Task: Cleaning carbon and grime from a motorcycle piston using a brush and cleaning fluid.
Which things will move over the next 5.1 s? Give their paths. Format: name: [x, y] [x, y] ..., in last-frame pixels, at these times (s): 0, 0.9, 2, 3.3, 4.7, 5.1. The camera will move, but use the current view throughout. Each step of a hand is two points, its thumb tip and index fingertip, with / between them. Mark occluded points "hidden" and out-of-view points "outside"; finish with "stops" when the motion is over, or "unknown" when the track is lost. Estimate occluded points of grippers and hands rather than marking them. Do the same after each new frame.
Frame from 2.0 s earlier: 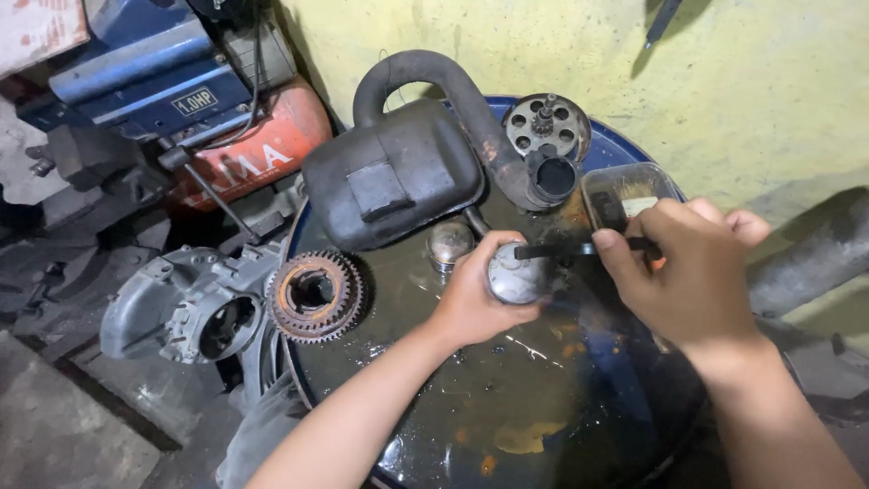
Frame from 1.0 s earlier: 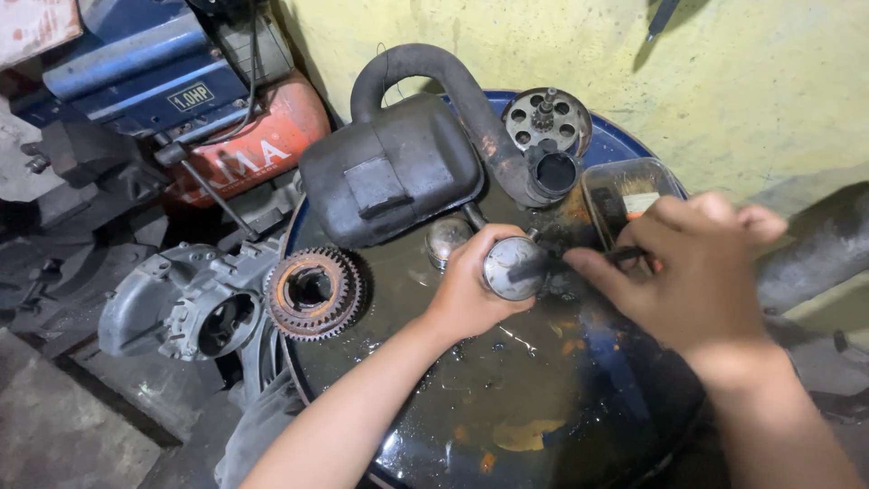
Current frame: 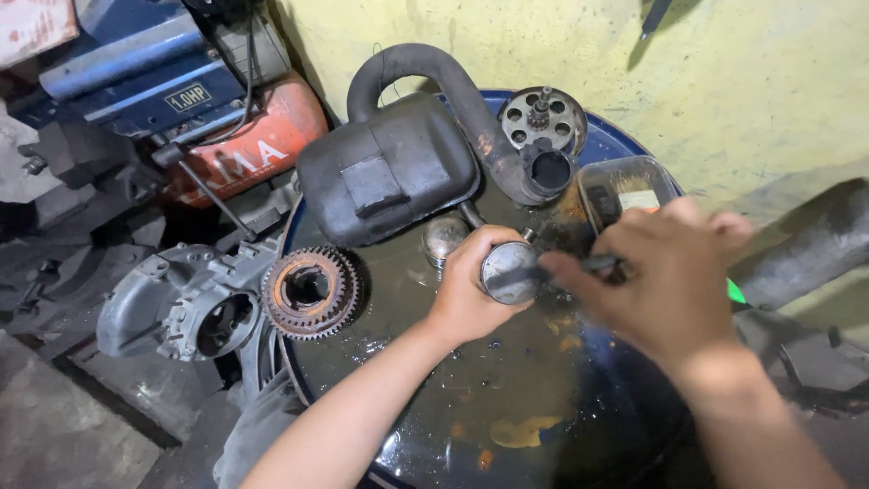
thin black scraper blade: [559, 269] [559, 261] [564, 257] [585, 257] [653, 206] hidden
right hand: [547, 267]/[600, 283] [544, 256]/[604, 290] [545, 245]/[585, 242] [562, 261]/[590, 255] [636, 226]/[664, 246] [651, 251]/[636, 239]

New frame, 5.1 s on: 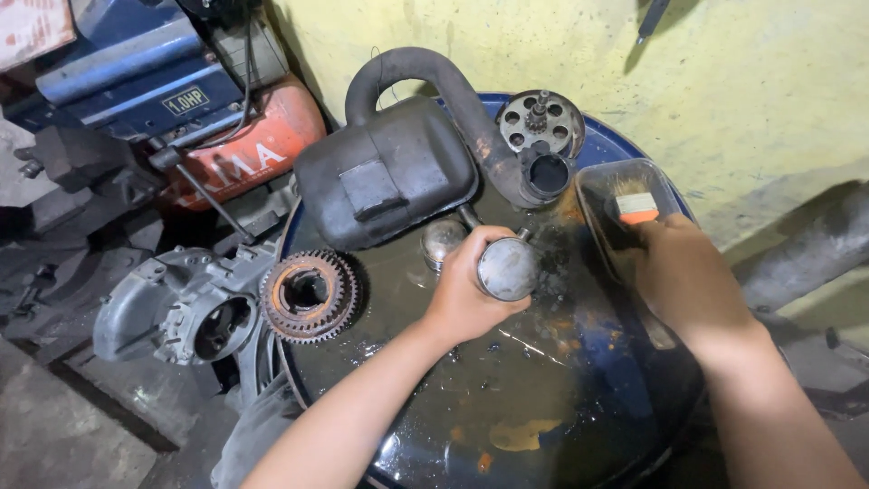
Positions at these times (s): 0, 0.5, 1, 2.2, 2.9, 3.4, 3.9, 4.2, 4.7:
orange-handled paintbrush: [642, 221] [655, 245] [686, 219] hidden hidden hidden [615, 217] [608, 226] [616, 211]
right hand: [648, 253]/[633, 242] [648, 245]/[668, 243] [685, 225]/[715, 206] [650, 215]/[690, 191] [632, 220]/[682, 199] [649, 221]/[696, 198] [665, 196]/[704, 181] [640, 210]/[669, 190] [672, 199]/[708, 178]

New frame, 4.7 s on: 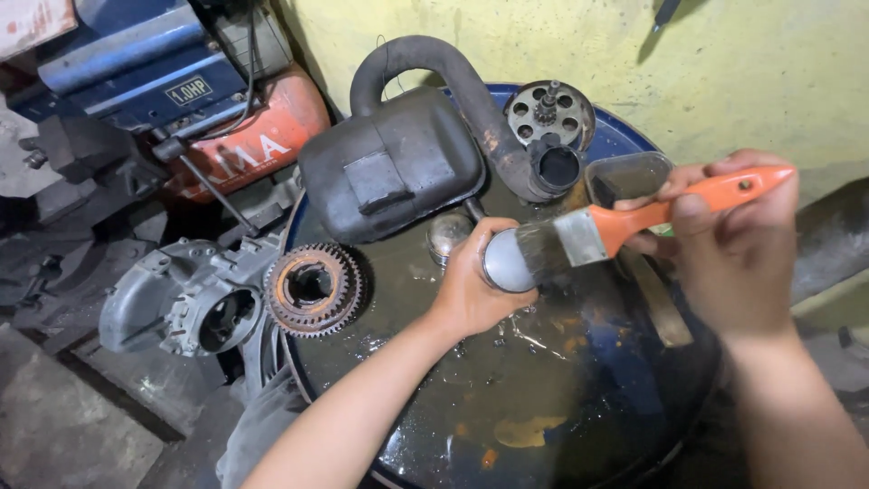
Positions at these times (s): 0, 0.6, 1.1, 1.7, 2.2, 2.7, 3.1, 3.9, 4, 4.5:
orange-handled paintbrush: [648, 216] [629, 232] [629, 233] [600, 250] [592, 247] [621, 239] [673, 214] [645, 218] [643, 218] [653, 208]
left hand: [531, 292]/[518, 231] [534, 294]/[518, 234] [534, 290]/[519, 234] [507, 236]/[512, 230] [536, 299]/[519, 233] [546, 304]/[528, 232] [548, 296]/[523, 237] [536, 299]/[523, 239] stops
right hand: [686, 195]/[723, 173] [663, 217]/[696, 190] [665, 227]/[699, 196] [630, 246]/[667, 213] [621, 251]/[664, 218] [637, 252]/[698, 217] [715, 195]/[782, 193] [684, 201]/[719, 178] [679, 197]/[712, 175] [697, 201]/[732, 177]

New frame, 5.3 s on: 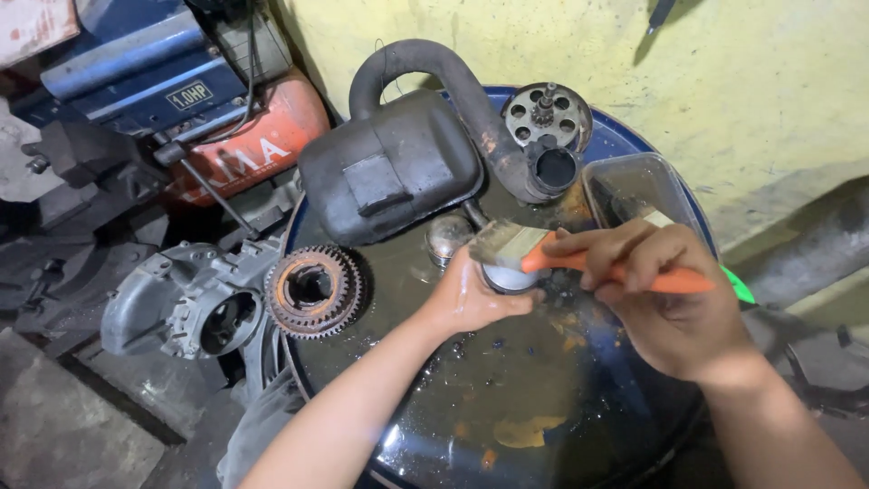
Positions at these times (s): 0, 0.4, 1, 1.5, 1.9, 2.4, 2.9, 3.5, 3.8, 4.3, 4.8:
orange-handled paintbrush: [577, 259] [619, 224] [642, 217] [645, 228] [651, 216] [645, 223] [622, 225] [641, 226] [616, 244] [626, 251] [660, 208]
left hand: [542, 295]/[546, 239] [547, 304]/[526, 224] [535, 297]/[522, 232] stops
right hand: [607, 279]/[632, 292] [654, 224]/[691, 208] [693, 213]/[709, 191] [686, 225]/[701, 209] [703, 212]/[731, 195] [694, 216]/[712, 199] [662, 216]/[689, 183] [675, 215]/[711, 195] [637, 254]/[679, 234] [675, 246]/[699, 233] [718, 214]/[748, 183]

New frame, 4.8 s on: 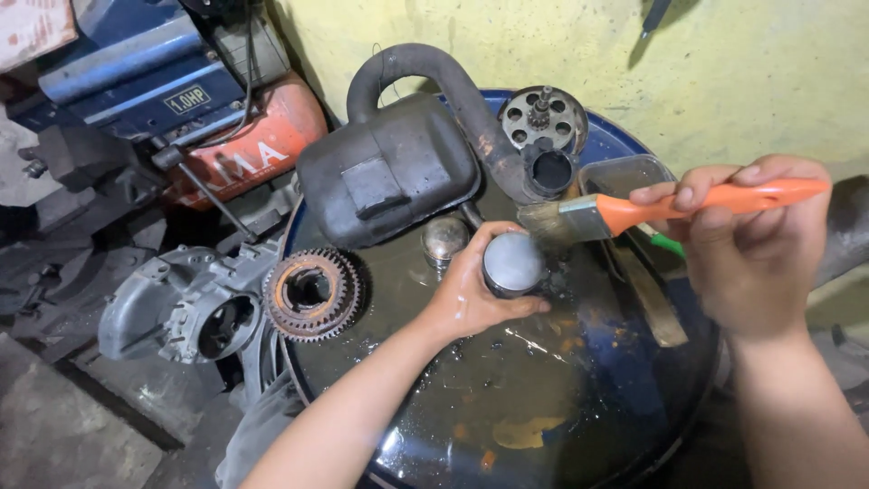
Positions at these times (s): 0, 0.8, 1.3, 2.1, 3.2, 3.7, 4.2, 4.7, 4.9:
silver metal piston: [513, 265] [496, 252] [498, 253] [504, 255] [500, 255] [501, 262] [500, 262] [501, 257] [502, 253]
orange-handled paintbrush: [656, 209] [697, 197] [648, 222] [716, 174] [764, 154] [622, 224] [621, 239] [591, 274] [644, 243]
left hand: [544, 305]/[523, 236] [459, 226]/[493, 210] [448, 215]/[508, 213] [477, 217]/[522, 231] [460, 214]/[518, 234] [452, 210]/[512, 234] [461, 209]/[505, 232] [464, 211]/[514, 227] [466, 209]/[508, 235]
right hand: [713, 214]/[742, 184] [762, 199]/[797, 169] [700, 212]/[726, 189] [762, 163]/[815, 147] [823, 137]/[847, 124] [667, 221]/[712, 210] [652, 248]/[709, 225] [606, 298]/[626, 281] [681, 246]/[729, 232]

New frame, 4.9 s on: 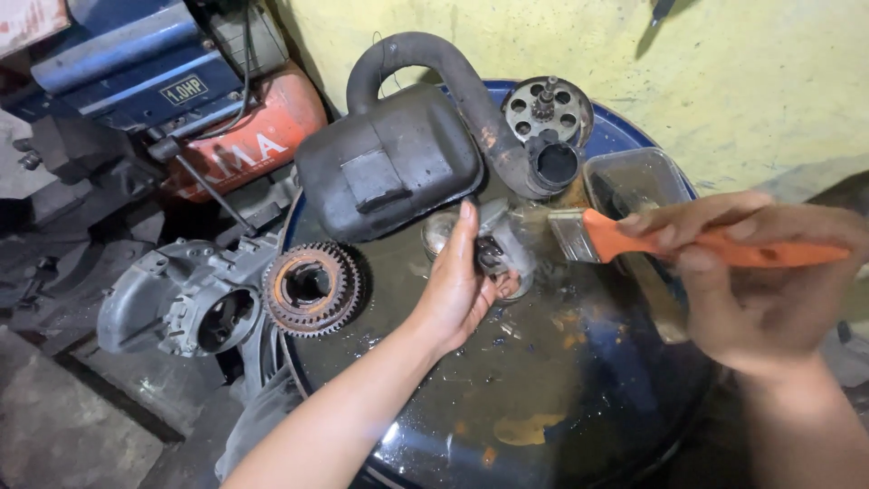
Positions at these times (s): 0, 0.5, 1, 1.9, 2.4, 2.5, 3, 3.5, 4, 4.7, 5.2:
orange-handled paintbrush: [652, 242] [647, 237] [617, 265] [642, 248] [659, 225] [661, 224] [625, 259] [614, 274] [576, 295] [590, 292] [582, 298]
left hand: [468, 205]/[510, 231] [472, 209]/[501, 218] [475, 209]/[529, 237] [457, 206]/[521, 234] [441, 209]/[519, 208] [439, 207]/[516, 210] [456, 208]/[513, 231] [456, 209]/[499, 212] [457, 207]/[494, 205] [456, 216]/[488, 206] [455, 218]/[485, 204]
right hand: [690, 245]/[742, 231] [695, 235]/[750, 212] [642, 285]/[663, 277] [686, 248]/[734, 233] [703, 225]/[745, 202] [708, 222]/[745, 197] [648, 273]/[682, 263] [645, 294]/[652, 292] [610, 356]/[590, 351] [587, 351]/[590, 335] [593, 345]/[605, 334]

